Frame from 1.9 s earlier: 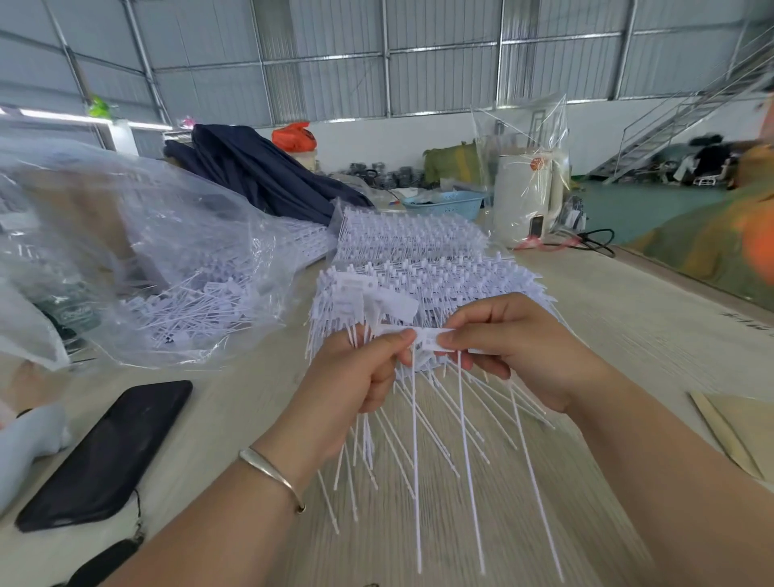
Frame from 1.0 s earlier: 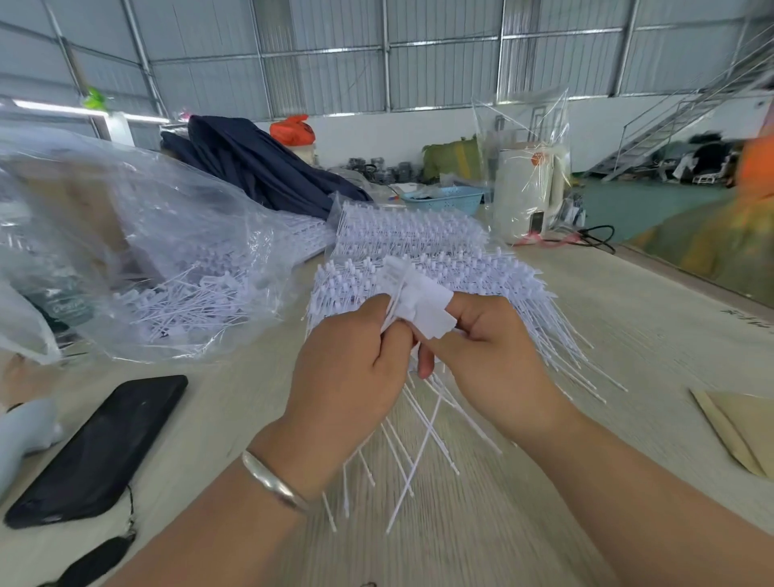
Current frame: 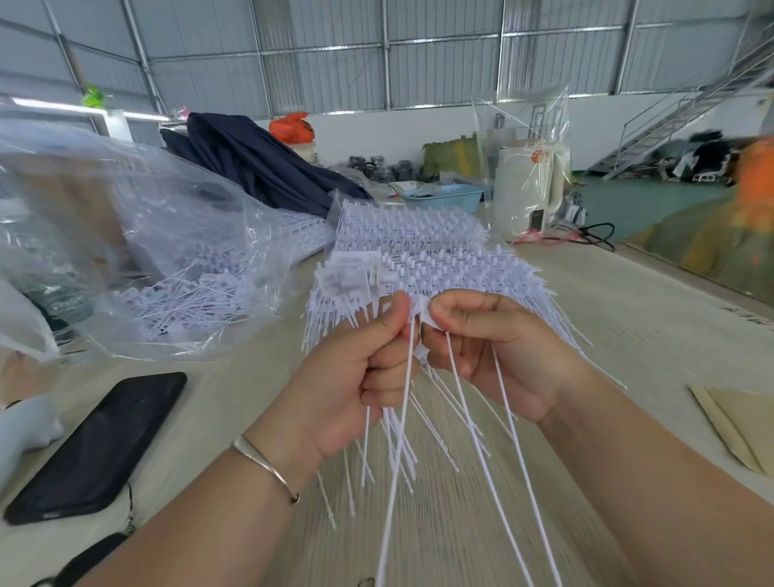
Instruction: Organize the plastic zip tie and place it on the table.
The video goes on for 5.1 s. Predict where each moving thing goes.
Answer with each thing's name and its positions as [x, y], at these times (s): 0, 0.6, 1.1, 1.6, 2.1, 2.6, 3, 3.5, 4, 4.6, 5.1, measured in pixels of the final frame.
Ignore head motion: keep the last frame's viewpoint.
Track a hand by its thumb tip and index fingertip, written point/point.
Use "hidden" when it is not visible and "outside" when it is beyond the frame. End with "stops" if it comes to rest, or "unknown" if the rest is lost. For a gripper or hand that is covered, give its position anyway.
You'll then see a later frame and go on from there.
bunch of white zip ties: [360, 312] [365, 314] [349, 312] [360, 315] [357, 322] [349, 323] [362, 322] [382, 317] [411, 320] [358, 300] [360, 310]
short strip of white zip ties: [447, 327] [466, 339] [485, 317] [460, 328] [425, 327] [418, 326] [424, 327] [426, 334] [426, 349] [433, 302] [432, 315]
left hand: [410, 294]/[388, 339] [419, 323]/[412, 355] [402, 311]/[392, 339] [391, 302]/[365, 335] [422, 319]/[413, 337] [408, 305]/[406, 335] [408, 315]/[401, 355] [400, 312]/[387, 366] [408, 330]/[402, 359] [405, 290]/[378, 337] [406, 302]/[422, 327]
right hand: [432, 312]/[431, 325] [447, 334]/[440, 330] [459, 303]/[452, 309] [454, 320]/[442, 309] [433, 324]/[421, 309] [423, 317]/[411, 321] [432, 316]/[430, 329] [413, 312]/[414, 332] [411, 317]/[421, 352] [435, 286]/[435, 307] [434, 305]/[438, 319]

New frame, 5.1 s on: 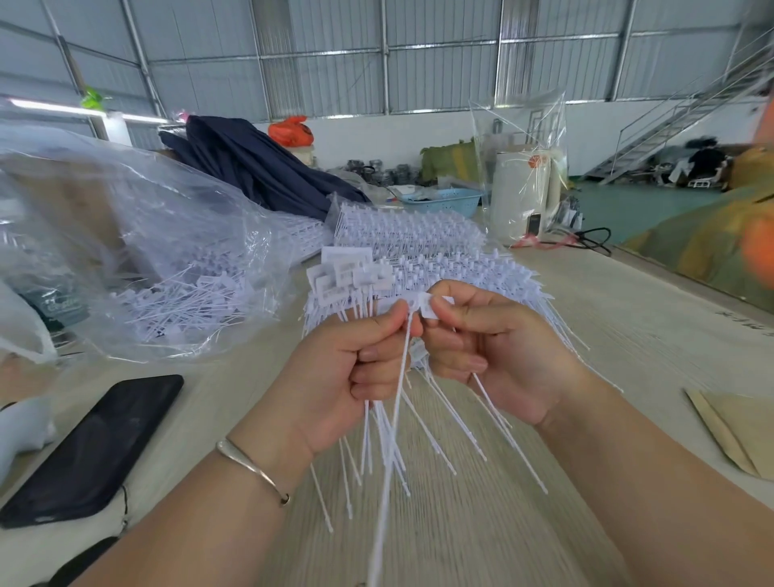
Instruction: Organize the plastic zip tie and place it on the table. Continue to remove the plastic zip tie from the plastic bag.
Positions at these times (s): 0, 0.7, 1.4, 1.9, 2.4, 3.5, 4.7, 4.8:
bunch of white zip ties: [358, 312] [358, 319] [366, 327] [342, 322] [367, 318] [255, 228] hidden hidden
short strip of white zip ties: [429, 317] [411, 329] [434, 342] [503, 327] [438, 308] hidden hidden hidden
left hand: [404, 304]/[420, 330] [393, 309]/[402, 352] [420, 335]/[402, 372] [394, 328]/[371, 364] [398, 311]/[412, 341] [259, 257]/[247, 268] [229, 266]/[217, 279] [265, 296]/[271, 308]
right hand: [432, 307]/[436, 321] [412, 311]/[409, 339] [426, 332]/[437, 345] [489, 313]/[518, 304] [432, 299]/[421, 312] [407, 331]/[392, 314] [377, 360]/[365, 355] [380, 358]/[367, 354]

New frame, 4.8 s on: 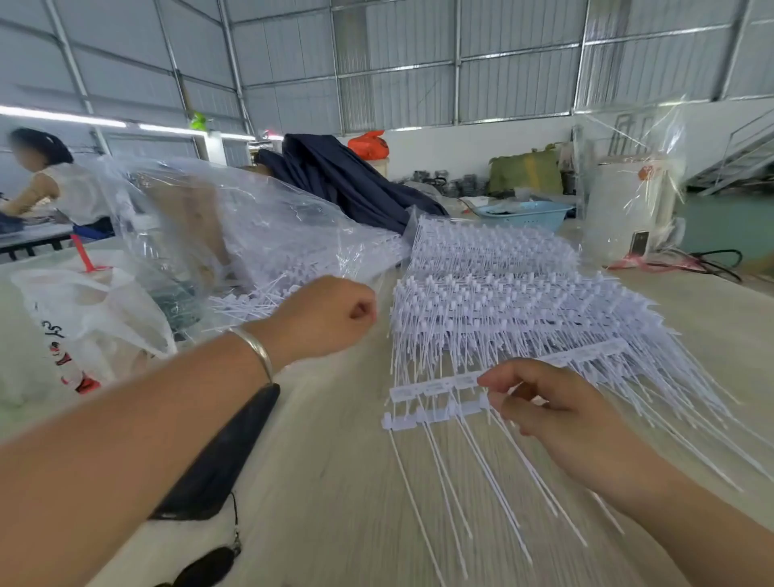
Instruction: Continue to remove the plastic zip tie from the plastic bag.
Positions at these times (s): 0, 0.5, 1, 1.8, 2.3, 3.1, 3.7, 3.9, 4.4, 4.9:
long strip of white zip ties: [513, 372] [526, 373] [550, 386] [545, 373] [575, 384] [509, 385] [532, 384] [549, 385] [568, 395] [644, 373]
single white zip tie: hidden hidden hidden hidden [529, 399] [256, 274] hidden hidden hidden hidden
left hand: [365, 314]/[369, 327] [433, 393]/[429, 386] [468, 413]/[452, 393] [463, 396]/[458, 397] [538, 416]/[547, 434] [249, 271]/[258, 265] [447, 393]/[426, 399] [480, 432]/[449, 415] [506, 413]/[501, 397] [487, 382]/[493, 366]
right hand: [491, 394]/[477, 388] [537, 381]/[534, 383] [550, 391]/[542, 378] [568, 369]/[560, 346] [546, 350]/[545, 317] [509, 387]/[493, 375] [517, 402]/[504, 390] [527, 393]/[519, 382] [507, 403]/[531, 386] [523, 384]/[528, 370]

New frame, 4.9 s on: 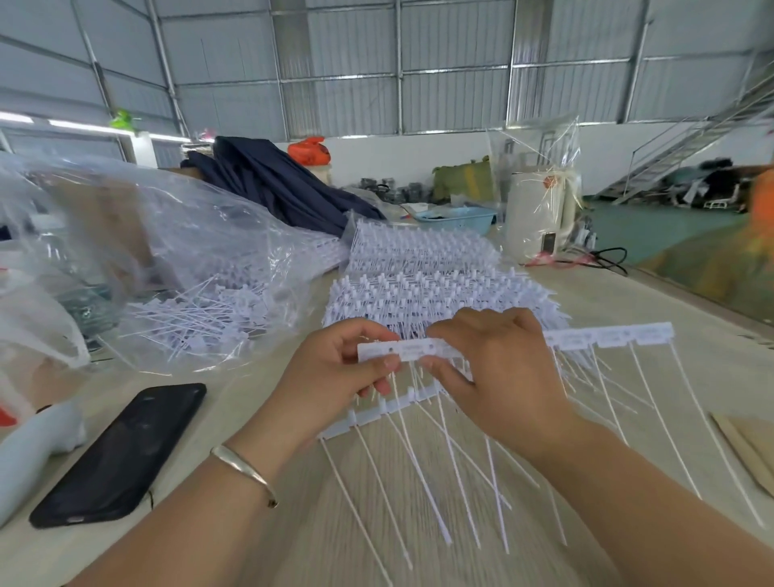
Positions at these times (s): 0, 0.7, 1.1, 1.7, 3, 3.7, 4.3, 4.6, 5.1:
long strip of white zip ties: [520, 343] [514, 369] [513, 361] [526, 364] [518, 363] [518, 361] [531, 334] [534, 349] [509, 356]
small bunch of white zip ties: hidden hidden hidden hidden [383, 352] [373, 350] [388, 352] [403, 361] [401, 363]
left hand: [396, 361]/[400, 346] [396, 349]/[396, 368] [414, 348]/[423, 386] [422, 364]/[409, 393] [460, 351]/[448, 362] [417, 355]/[423, 379] [414, 342]/[415, 385] [415, 339]/[398, 381] [419, 341]/[411, 371]
right hand: [426, 359]/[431, 348] [429, 352]/[430, 365] [437, 346]/[435, 361] [432, 336]/[438, 364] [446, 335]/[423, 333] [444, 346]/[443, 359] [442, 330]/[455, 355] [444, 347]/[435, 366] [418, 331]/[404, 341]

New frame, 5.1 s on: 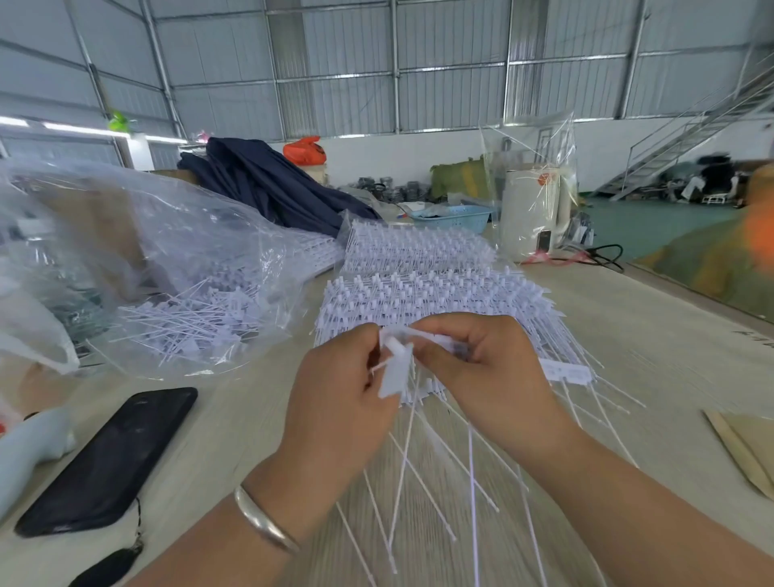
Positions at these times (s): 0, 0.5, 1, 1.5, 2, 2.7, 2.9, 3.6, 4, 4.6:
long strip of white zip ties: [496, 357] [493, 343] [505, 328] [512, 326] [547, 322] [529, 318] [512, 318] [513, 333] [486, 352] [484, 328]
small bunch of white zip ties: [387, 366] [349, 345] [370, 360] [383, 359] [344, 339] [364, 344] [372, 345] [381, 358] [393, 368] [367, 345]
left hand: [405, 343]/[397, 374] [404, 326]/[407, 365] [415, 343]/[407, 386] [412, 354]/[394, 387] [374, 330]/[379, 349] [428, 345]/[405, 345] [429, 336]/[428, 359] [406, 351]/[393, 392] [410, 363]/[405, 399] [402, 320]/[404, 376]
right hand: [404, 333]/[389, 343] [431, 334]/[417, 348] [437, 340]/[438, 354] [430, 352]/[435, 372] [485, 318]/[462, 331] [476, 327]/[449, 313] [465, 334]/[440, 323] [435, 330]/[442, 343] [420, 348]/[408, 364] [437, 326]/[432, 332]

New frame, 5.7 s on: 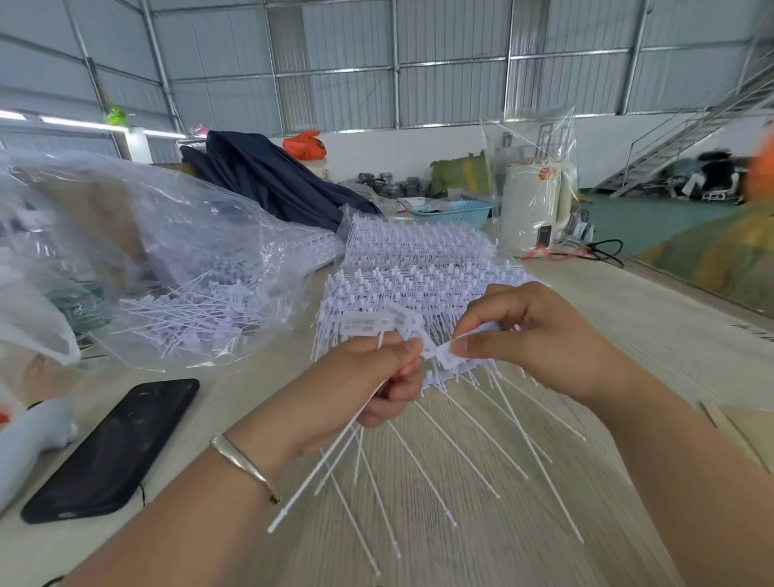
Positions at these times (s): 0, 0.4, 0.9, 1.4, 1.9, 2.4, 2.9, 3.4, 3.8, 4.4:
long strip of white zip ties: [498, 336] [504, 342] [507, 309] [478, 337] [483, 330] [494, 338] [484, 319] [485, 331] [508, 332] [492, 323]
small bunch of white zip ties: [380, 346] [380, 349] [360, 332] [360, 335] [364, 336] [397, 333] [362, 317] [368, 333] [355, 327] [356, 322]
left hand: [429, 340]/[403, 375] [424, 360]/[397, 387] [387, 317]/[389, 347] [416, 334]/[419, 345] [410, 335]/[388, 361] [415, 330]/[421, 357] [405, 303]/[395, 347] [421, 321]/[416, 355] [396, 323]/[382, 358] [409, 316]/[366, 335]
right hand: [446, 347]/[450, 346] [454, 367]/[454, 372] [479, 308]/[459, 290] [437, 341]/[423, 298] [439, 333]/[440, 341] [437, 331]/[451, 369] [429, 305]/[426, 314] [438, 328]/[443, 332] [462, 337]/[469, 336] [469, 324]/[457, 315]

